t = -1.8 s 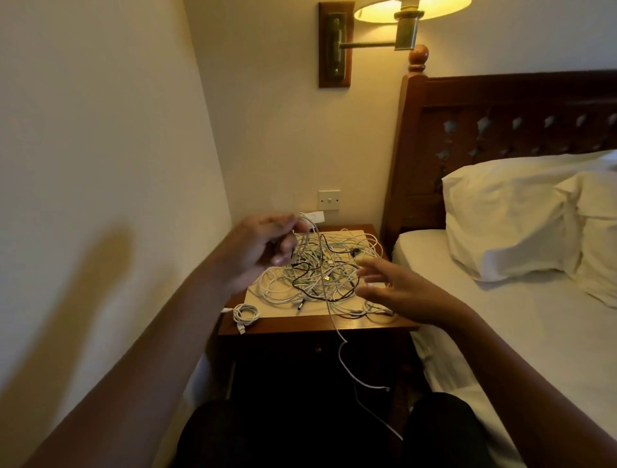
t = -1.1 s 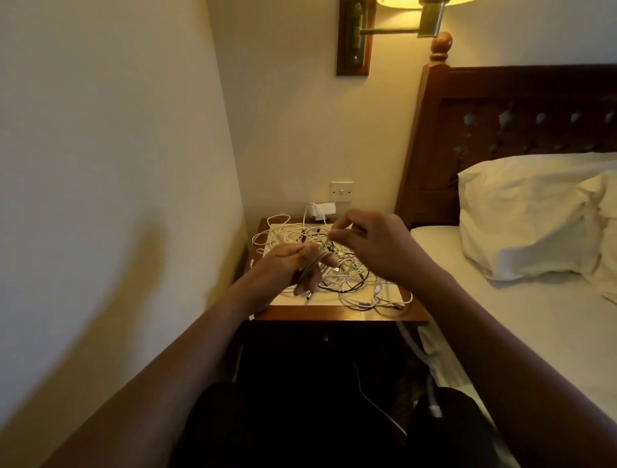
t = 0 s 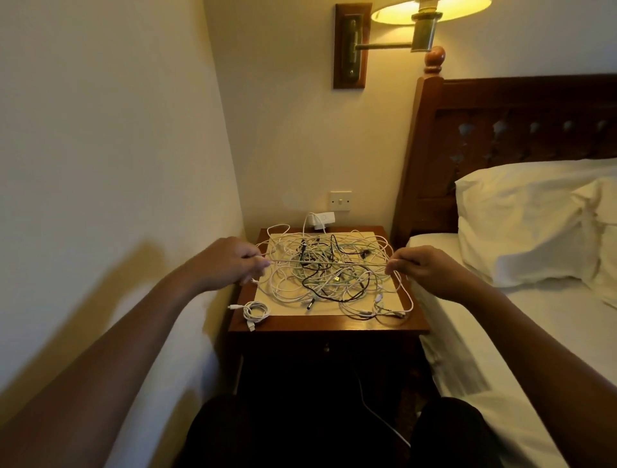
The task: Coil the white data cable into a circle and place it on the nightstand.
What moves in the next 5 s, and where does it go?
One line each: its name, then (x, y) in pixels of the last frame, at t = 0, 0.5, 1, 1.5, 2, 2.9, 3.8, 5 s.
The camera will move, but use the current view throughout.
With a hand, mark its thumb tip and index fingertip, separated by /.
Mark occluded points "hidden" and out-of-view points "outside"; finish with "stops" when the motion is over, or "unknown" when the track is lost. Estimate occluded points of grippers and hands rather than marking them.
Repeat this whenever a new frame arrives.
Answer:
white data cable: (323, 262) (343, 268) (330, 262) (295, 233) (326, 276) (323, 298) (329, 308) (324, 340)
left hand: (270, 259)/(261, 277) (314, 263)/(316, 285) (326, 247)/(326, 264) (288, 212)/(308, 211) (316, 270)/(331, 283) (315, 278)/(326, 290) (314, 299)/(319, 295) (320, 328)/(329, 327)
right hand: (388, 263)/(384, 272) (400, 268)/(397, 263) (340, 280)/(337, 258) (334, 307)/(319, 308) (350, 257)/(339, 257) (338, 304)/(324, 301) (347, 318)/(342, 304) (346, 334)/(334, 323)

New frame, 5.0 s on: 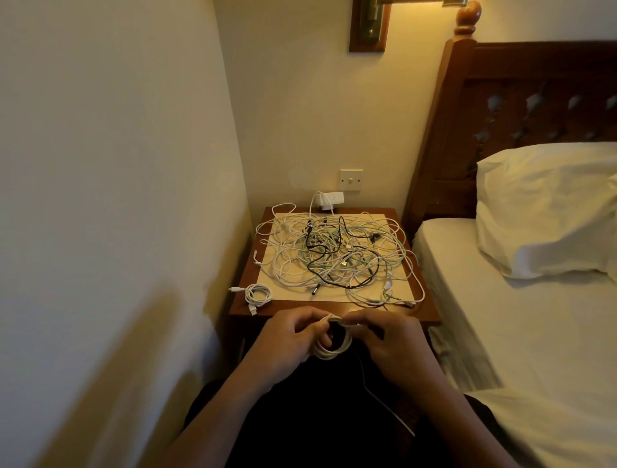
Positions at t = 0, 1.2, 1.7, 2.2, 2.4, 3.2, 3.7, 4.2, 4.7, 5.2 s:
white data cable: (331, 338) (266, 285) (266, 293) stops
white data cable: hidden hidden (371, 265) (395, 179) (416, 129) (436, 103) (382, 195) (382, 232) (368, 211) (356, 263)
left hand: (326, 320)/(336, 319) (261, 276)/(262, 270) (263, 264)/(263, 263) (316, 232)/(317, 223) (346, 206)/(332, 187) (415, 29)/(416, 28) (374, 181)/(373, 180) (296, 228)/(301, 244) (333, 225)/(332, 228) (346, 225)/(343, 228)
right hand: (354, 328)/(341, 316) (355, 274)/(347, 264) (372, 275)/(368, 270) (408, 170)/(402, 171) (426, 120)/(422, 115) (453, 184)/(450, 180) (419, 278)/(393, 218) (442, 230)/(433, 256) (388, 196)/(377, 218) (360, 280)/(344, 259)

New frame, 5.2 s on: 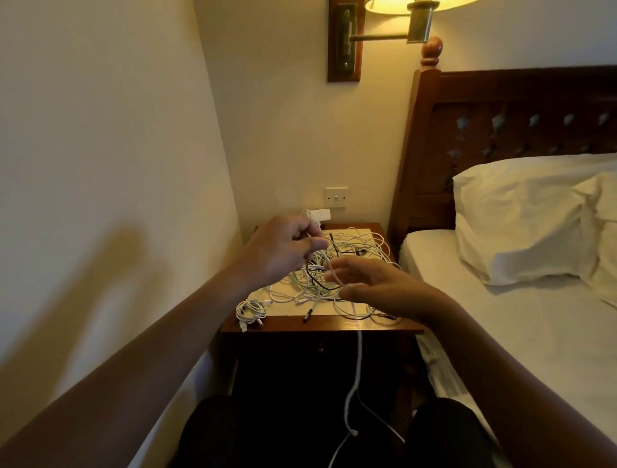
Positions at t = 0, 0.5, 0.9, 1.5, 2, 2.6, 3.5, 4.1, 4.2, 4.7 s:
white data cable: (335, 276) (337, 240) (336, 268) (327, 309) (308, 303) (312, 289) (317, 271) (307, 271) stops
left hand: (323, 242)/(321, 245) (302, 233)/(310, 252) (246, 223)/(256, 238) (288, 249)/(303, 260) (289, 253)/(297, 230) (296, 297)/(307, 309) (294, 269)/(297, 294) (303, 262)/(319, 268) (305, 266)/(325, 285) (317, 253)/(325, 256)
right hand: (340, 292)/(325, 273) (358, 247)/(351, 257) (404, 312)/(398, 318) (393, 336)/(369, 304) (316, 332)/(306, 341) (333, 295)/(324, 300) (334, 277)/(326, 283) (303, 285)/(302, 293) (321, 255)/(316, 259) (302, 297)/(304, 309)

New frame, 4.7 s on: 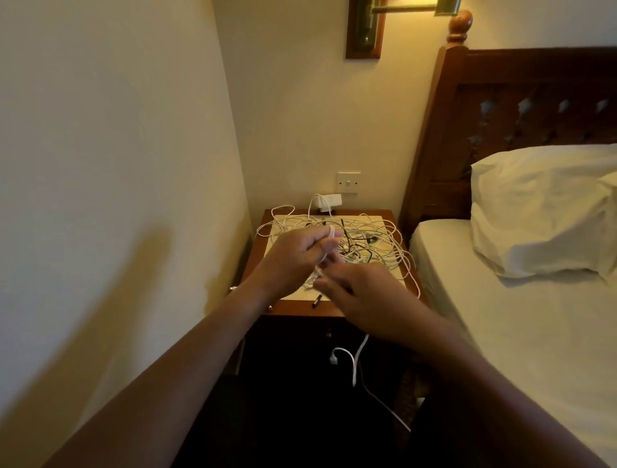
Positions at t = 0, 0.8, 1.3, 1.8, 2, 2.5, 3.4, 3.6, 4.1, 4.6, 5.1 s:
white data cable: (325, 254) (289, 237) (297, 253) (335, 275) (310, 267) (318, 289) (303, 281) (310, 311) (332, 320) (332, 311) (324, 295)
left hand: (333, 237)/(341, 241) (226, 196)/(230, 219) (273, 237)/(268, 269) (324, 252)/(340, 274) (304, 235)/(321, 233) (317, 283)/(334, 310) (299, 276)/(295, 297) (313, 302)/(310, 322) (334, 297)/(338, 317) (334, 290)/(340, 303) (314, 271)/(327, 284)
right hand: (318, 282)/(318, 294) (417, 323)/(409, 326) (443, 307)/(436, 309) (341, 300)/(330, 290) (320, 324)/(315, 334) (350, 287)/(343, 292) (375, 295)/(366, 298) (391, 272)/(376, 279) (360, 302)/(342, 289) (343, 299)/(340, 310) (363, 304)/(355, 300)

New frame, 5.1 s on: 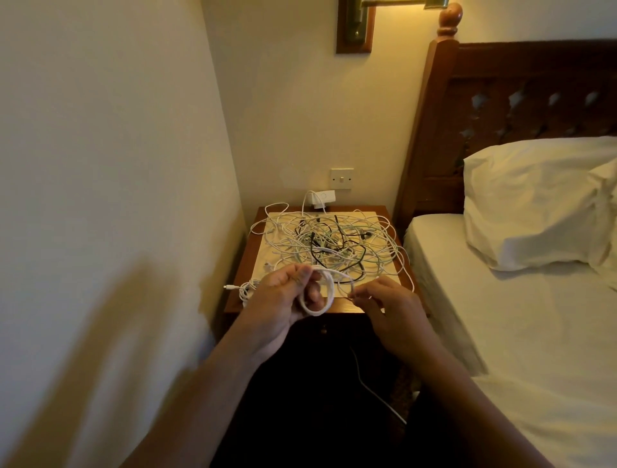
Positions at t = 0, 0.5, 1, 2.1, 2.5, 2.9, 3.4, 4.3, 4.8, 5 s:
white data cable: (317, 291) (322, 303) (321, 304) (318, 306) (329, 313) (320, 315) (328, 322) (319, 349) (319, 331) (314, 328)
left hand: (307, 267)/(319, 280) (318, 282)/(326, 292) (316, 285)/(322, 291) (316, 287)/(322, 293) (323, 296)/(338, 300) (327, 320)/(330, 298) (318, 308)/(322, 301) (307, 322)/(325, 328) (309, 331)/(312, 317) (299, 323)/(303, 309)
right hand: (356, 299)/(348, 295) (337, 298)/(321, 299) (323, 302)/(315, 301) (339, 312)/(321, 314) (349, 309)/(324, 328) (336, 315)/(330, 319) (335, 338)/(324, 322) (331, 336)/(328, 329) (333, 325)/(329, 321) (328, 325)/(325, 322)

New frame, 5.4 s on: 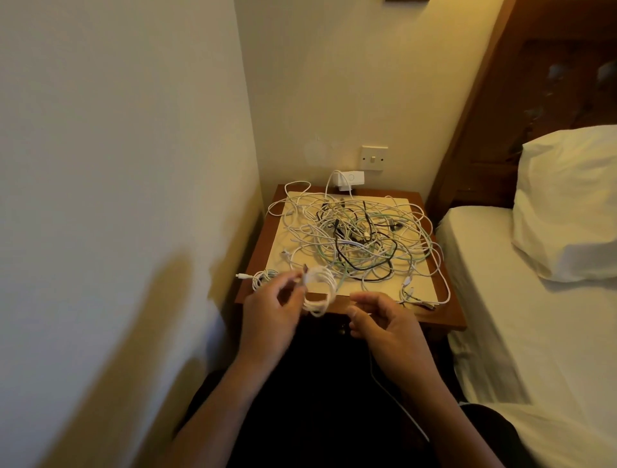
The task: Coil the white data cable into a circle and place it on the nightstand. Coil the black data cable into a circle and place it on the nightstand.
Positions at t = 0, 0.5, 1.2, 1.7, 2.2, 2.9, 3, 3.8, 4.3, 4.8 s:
white data cable: (318, 290) (267, 256) stops
black data cable: (362, 243) (362, 243) (362, 243) (368, 220) (460, 111) (464, 119) (459, 139) (367, 220) (357, 249) (352, 248)
left hand: (304, 284)/(302, 268) (263, 248)/(261, 249) (262, 235)/(265, 233) (272, 221)/(282, 217) (329, 139)/(330, 125) (399, 68)/(415, 91) (416, 99)/(427, 123) (345, 225)/(332, 262) (353, 244)/(334, 291) (255, 214)/(254, 271)
right hand: (352, 309)/(350, 296) (387, 280)/(380, 271) (380, 264)/(375, 258) (364, 216)/(361, 225) (490, 40)/(481, 27) (525, 160)/(513, 157) (496, 226)/(484, 177) (402, 233)/(384, 251) (379, 258)/(370, 277) (449, 298)/(443, 307)

